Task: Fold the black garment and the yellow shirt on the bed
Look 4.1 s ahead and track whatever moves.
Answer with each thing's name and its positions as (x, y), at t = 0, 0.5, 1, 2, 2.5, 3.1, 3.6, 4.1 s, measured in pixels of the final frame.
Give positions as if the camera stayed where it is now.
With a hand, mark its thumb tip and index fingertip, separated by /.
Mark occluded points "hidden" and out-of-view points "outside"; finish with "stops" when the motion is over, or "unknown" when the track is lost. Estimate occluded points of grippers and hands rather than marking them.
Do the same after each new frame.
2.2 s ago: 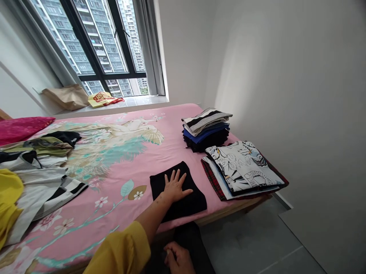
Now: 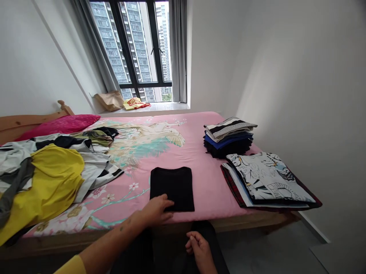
folded black garment: (172, 189) (170, 188) (169, 190) (166, 215) (166, 227) (233, 211) (284, 148) (284, 163)
left hand: (171, 209)/(176, 200) (159, 204)/(161, 191) (155, 217)/(156, 203) (161, 224)/(163, 218) (144, 220)/(154, 218) (206, 208)/(206, 194) (270, 154)/(262, 149) (265, 168)/(257, 164)
right hand: (191, 234)/(186, 235) (179, 216)/(175, 206) (191, 216)/(185, 204) (196, 229)/(180, 226) (188, 230)/(186, 221) (263, 213)/(252, 194) (307, 158)/(300, 152) (298, 170)/(295, 167)

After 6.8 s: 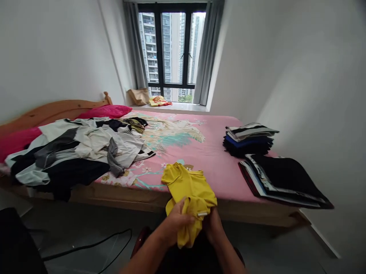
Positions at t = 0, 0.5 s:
left hand: (197, 217)/(199, 203) (196, 204)/(200, 204)
right hand: (214, 198)/(198, 193) (204, 220)/(207, 203)

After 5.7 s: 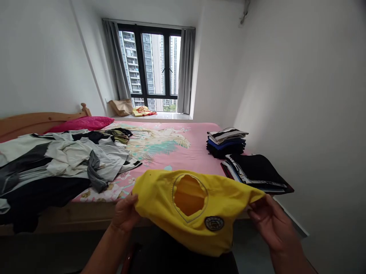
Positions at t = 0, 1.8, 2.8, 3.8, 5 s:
yellow T-shirt: (194, 212) (188, 239) (185, 242) (188, 239) (219, 208)
left hand: (139, 193)/(148, 179) (159, 233)/(158, 222) (150, 217)/(153, 223) (153, 233)/(156, 222) (158, 173)/(155, 178)
right hand: (269, 195)/(264, 196) (227, 212)/(225, 218) (220, 219)/(217, 212) (231, 220)/(225, 214) (261, 149)/(265, 151)

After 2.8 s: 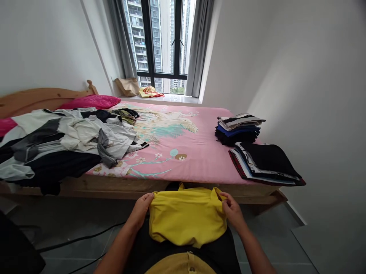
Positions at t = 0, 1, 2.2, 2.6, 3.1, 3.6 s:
yellow T-shirt: (187, 217) (190, 215) (228, 193) (199, 144) (185, 161) (188, 162)
left hand: (155, 193)/(157, 198) (158, 208)/(160, 198) (164, 152)/(161, 158) (168, 162)/(168, 165) (159, 181)/(158, 182) (158, 183)/(157, 184)
right hand: (223, 201)/(220, 194) (234, 204)/(229, 197) (285, 135)/(289, 137) (208, 110)/(208, 102) (220, 177)/(214, 176) (228, 180)/(227, 179)

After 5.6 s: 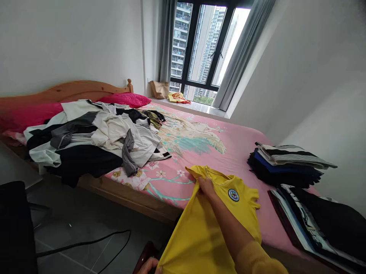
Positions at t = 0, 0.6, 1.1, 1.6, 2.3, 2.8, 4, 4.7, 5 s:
yellow T-shirt: (209, 228) (237, 208) (289, 172) (215, 178) (212, 180) (211, 182) stops

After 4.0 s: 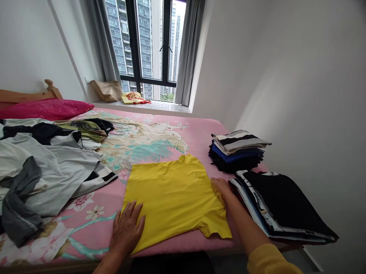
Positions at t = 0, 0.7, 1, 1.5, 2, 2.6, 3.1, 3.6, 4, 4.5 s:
yellow T-shirt: (173, 202) (174, 201) (172, 201) (173, 198) (172, 199) (172, 199) (173, 204) (173, 205) (174, 218) (174, 210)
left hand: (142, 216)/(141, 204) (141, 217)/(141, 205) (141, 217)/(141, 205) (142, 216)/(142, 204) (143, 215)/(142, 204) (142, 217)/(142, 205) (115, 254)/(112, 250) (121, 247)/(117, 243) (107, 271)/(103, 260) (165, 216)/(170, 207)
right hand: (211, 180)/(213, 184) (203, 172)/(202, 172) (208, 172)/(208, 168) (214, 185)/(216, 189) (220, 194)/(220, 191) (224, 213)/(226, 221) (224, 219)/(224, 227) (226, 222)/(226, 230) (237, 251)/(238, 259) (185, 214)/(182, 203)

